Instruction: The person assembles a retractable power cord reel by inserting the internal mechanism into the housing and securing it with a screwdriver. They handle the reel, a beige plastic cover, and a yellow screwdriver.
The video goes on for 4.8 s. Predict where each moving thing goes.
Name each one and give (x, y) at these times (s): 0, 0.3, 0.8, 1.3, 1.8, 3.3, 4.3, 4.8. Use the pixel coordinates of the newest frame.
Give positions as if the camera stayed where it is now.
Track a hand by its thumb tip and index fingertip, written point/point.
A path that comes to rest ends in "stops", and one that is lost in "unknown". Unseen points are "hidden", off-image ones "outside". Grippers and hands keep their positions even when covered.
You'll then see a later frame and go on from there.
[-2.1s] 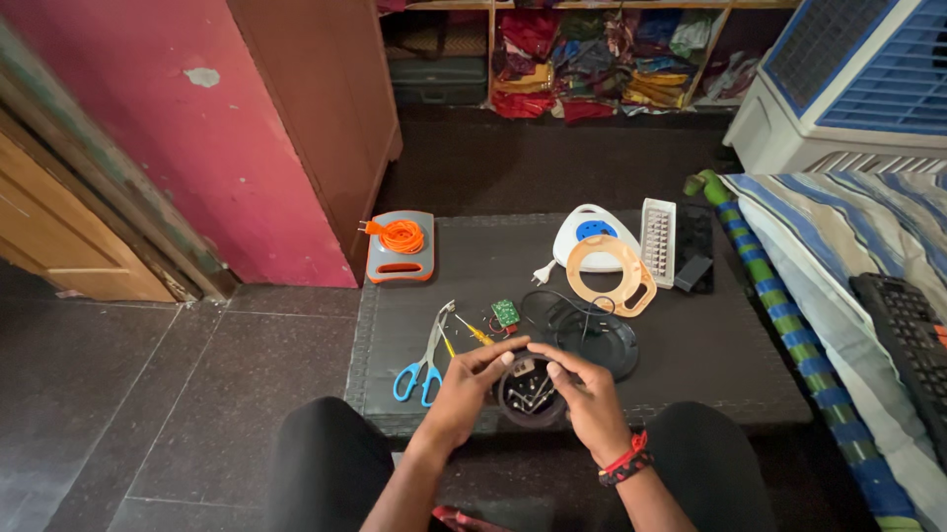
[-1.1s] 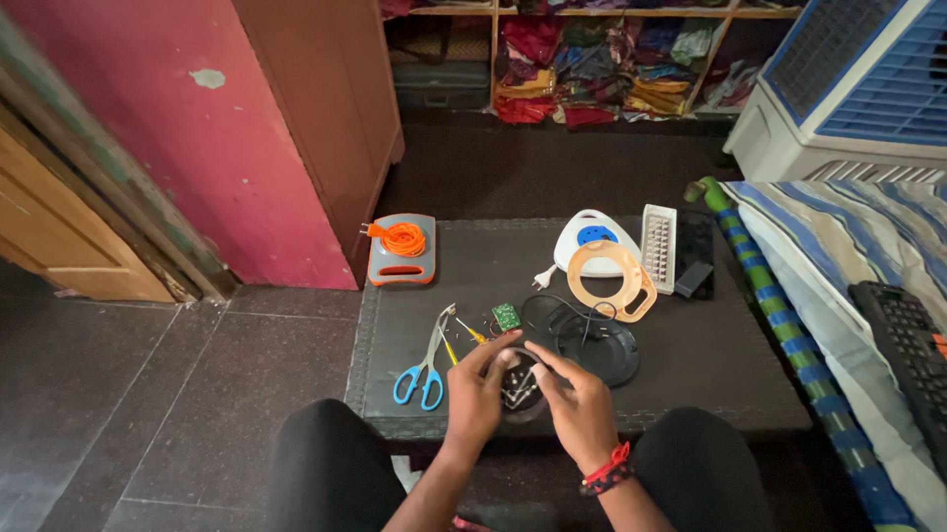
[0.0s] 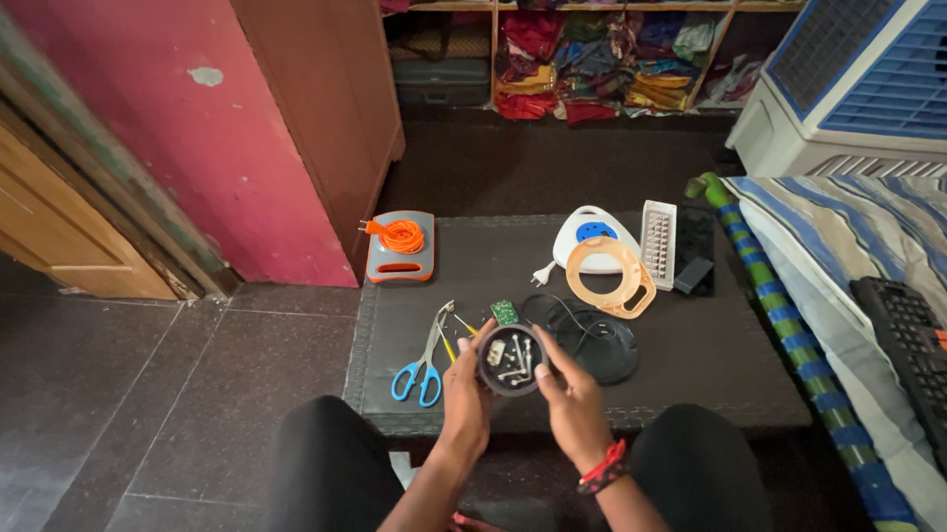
black cord reel spool with cord and plug: (512, 361) (530, 373) (523, 388) (531, 369) (505, 364) (535, 390) (531, 397) (501, 378)
left hand: (466, 340)/(493, 322) (496, 345)/(522, 344) (498, 352)/(514, 367) (517, 361)/(511, 323) (510, 361)/(500, 331) (513, 366)/(530, 363) (506, 360)/(522, 370) (484, 338)/(498, 351)
right hand: (538, 365)/(538, 324) (559, 357)/(540, 335) (547, 367)/(526, 343) (555, 352)/(549, 333) (569, 361)/(560, 349) (557, 363)/(547, 348) (548, 363)/(538, 349) (529, 360)/(522, 342)

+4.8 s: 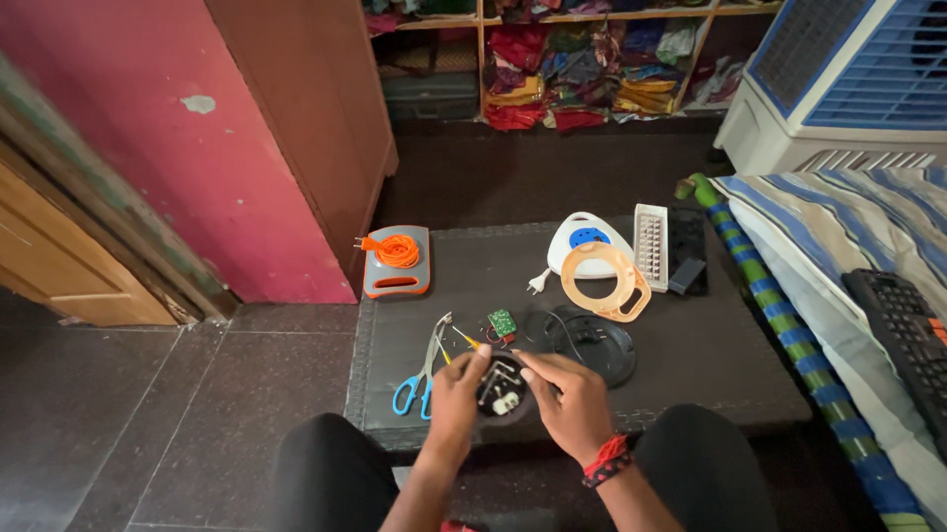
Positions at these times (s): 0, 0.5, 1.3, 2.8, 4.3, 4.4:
black cord reel spool with cord and plug: (500, 387) (480, 368) (506, 396) (499, 387) (496, 369) (511, 372)
left hand: (482, 348)/(497, 361) (447, 349)/(468, 348) (510, 362)/(503, 360) (499, 349)/(497, 349) (462, 350)/(471, 326) (486, 348)/(489, 324)
right hand: (527, 368)/(519, 351) (496, 387)/(504, 334) (522, 375)/(506, 357) (522, 373)/(513, 354) (513, 367)/(519, 332) (531, 367)/(528, 341)

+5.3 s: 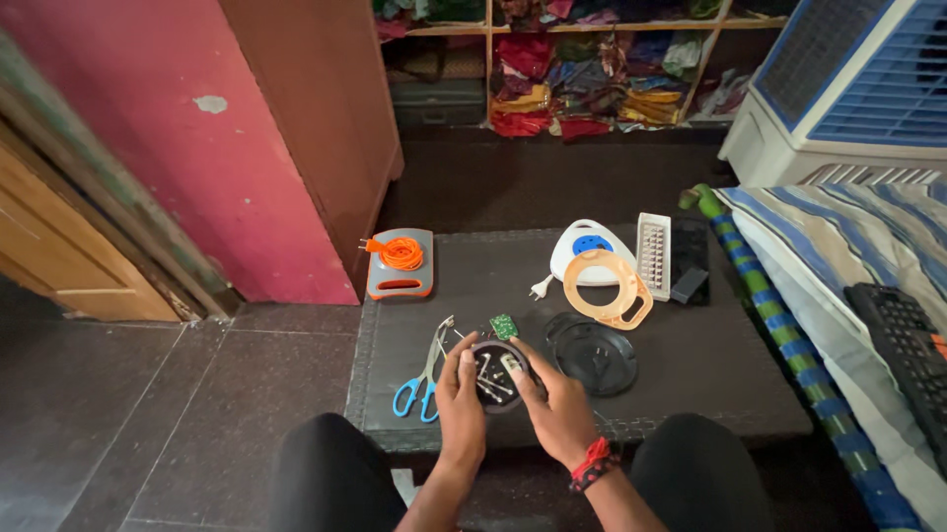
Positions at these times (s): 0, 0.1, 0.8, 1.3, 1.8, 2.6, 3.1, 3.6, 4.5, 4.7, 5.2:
black cord reel spool with cord and plug: (496, 375) (505, 377) (495, 383) (503, 383) (506, 389) (512, 385) (518, 390) (511, 390) (507, 393) (479, 370) (475, 376)
left hand: (469, 352)/(480, 335) (476, 354)/(491, 339) (465, 349)/(485, 353) (478, 353)/(491, 360) (485, 349)/(492, 369) (517, 370)/(515, 344) (538, 394)/(522, 353) (518, 377)/(504, 348) (509, 372)/(504, 348) (450, 346)/(464, 335) (439, 367)/(462, 353)
right hand: (516, 371)/(514, 341) (525, 370)/(517, 337) (511, 380)/(511, 343) (524, 387)/(516, 342) (521, 380)/(514, 347) (530, 374)/(529, 356) (558, 365)/(554, 358) (546, 373)/(539, 359) (518, 384)/(505, 353) (530, 381)/(519, 347) (494, 413)/(510, 351)

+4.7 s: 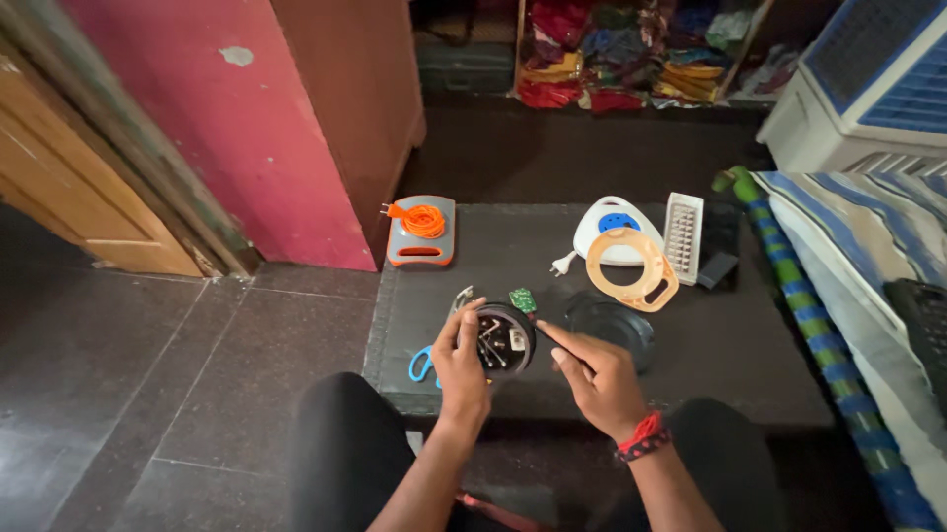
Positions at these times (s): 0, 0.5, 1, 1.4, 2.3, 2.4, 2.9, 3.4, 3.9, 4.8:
black cord reel spool with cord and plug: (500, 341) (495, 347) (567, 352) (556, 364) (652, 322) (656, 334) (663, 324) (655, 320) (662, 319) (675, 316)
black round reel housing: (613, 328) (613, 328) (613, 328) (613, 328) (613, 328) (613, 328) (613, 328) (613, 328) (610, 336) (597, 362)
left hand: (473, 316)/(487, 305) (459, 336)/(483, 324) (547, 360)/(546, 344) (530, 344)/(535, 347) (567, 426)/(540, 377) (569, 433)/(541, 378) (583, 439)/(577, 388) (601, 390)/(627, 351) (585, 352)/(592, 337) (604, 379)/(616, 367)
right hand: (552, 356)/(544, 321) (513, 384)/(533, 325) (590, 351)/(578, 341) (574, 362)/(581, 338) (671, 322)/(667, 316) (678, 330)/(672, 329) (687, 326)/(680, 330) (681, 326)/(667, 324) (686, 327)/(674, 325) (695, 325)/(685, 324)

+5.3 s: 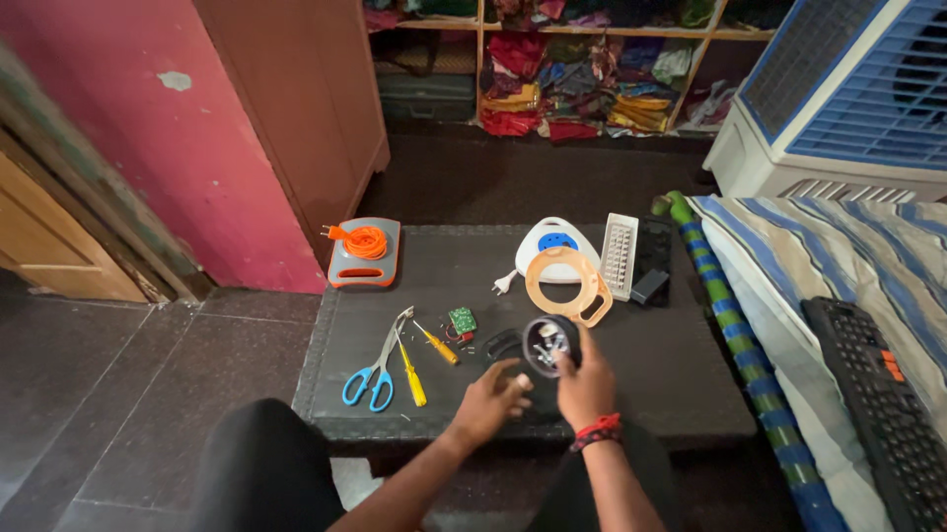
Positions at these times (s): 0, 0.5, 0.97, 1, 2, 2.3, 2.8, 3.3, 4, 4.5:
black cord reel spool with cord and plug: (550, 346) (473, 360) (428, 331) (424, 334) (456, 362) (458, 368) (462, 366) (472, 381) (520, 407) (528, 382)
beige plastic ring cover: (568, 287) (568, 287) (568, 287) (562, 281) (561, 311) (557, 321) (568, 320) (614, 351) (607, 373) (607, 373)
left hand: (527, 378)/(522, 361) (467, 341)/(483, 357) (426, 341)/(435, 351) (423, 343)/(431, 352) (447, 373)/(469, 375) (452, 375)/(480, 381) (460, 370)/(489, 381) (469, 386)/(487, 391) (502, 403)/(504, 409) (493, 413)/(494, 392)
right hand: (558, 352)/(577, 320) (475, 384)/(471, 351) (559, 322)/(563, 312) (567, 322)/(574, 309) (605, 340)/(603, 338) (588, 336)/(582, 351) (596, 336)/(596, 333) (597, 365)/(603, 355) (524, 406)/(520, 394) (537, 375)/(543, 380)

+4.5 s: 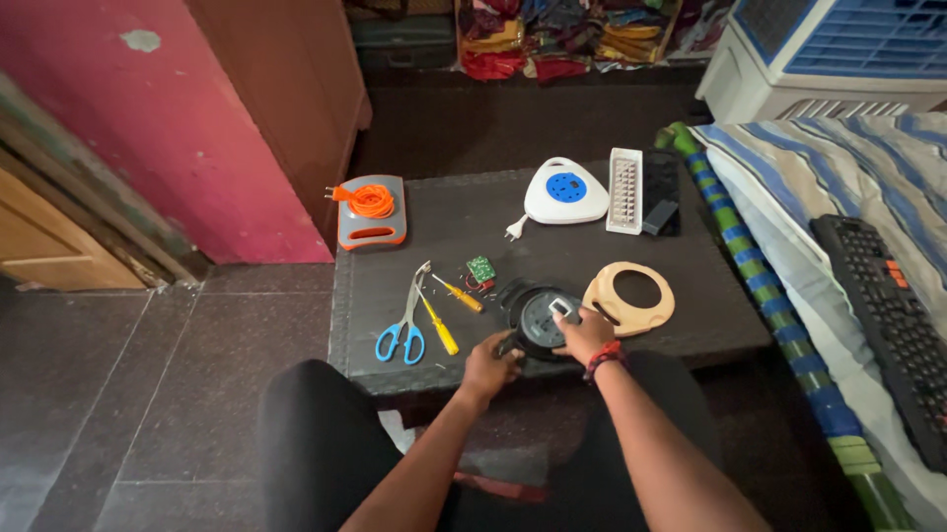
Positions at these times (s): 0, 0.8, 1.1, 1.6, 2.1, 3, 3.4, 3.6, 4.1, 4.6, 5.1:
black cord reel spool with cord and plug: (549, 321) (524, 350) (503, 349) (529, 353) stops
left hand: (519, 354)/(517, 334) (492, 386)/(488, 364) (478, 337)/(487, 327) (535, 375)/(497, 335) (540, 378)/(499, 331) (526, 381)/(507, 331) (525, 380)/(509, 331) (525, 380)/(509, 332) (526, 378)/(506, 331) (540, 376)/(504, 328) (524, 375)/(520, 333)
right hand: (557, 313)/(562, 317) (539, 346)/(548, 325) (496, 350)/(492, 323) (565, 284)/(564, 277) (549, 320)/(556, 322) (555, 318)/(558, 321) (547, 321)/(553, 319) (555, 317)/(551, 314) (556, 337)/(545, 324) (547, 323)/(548, 322) (555, 322)/(554, 319)

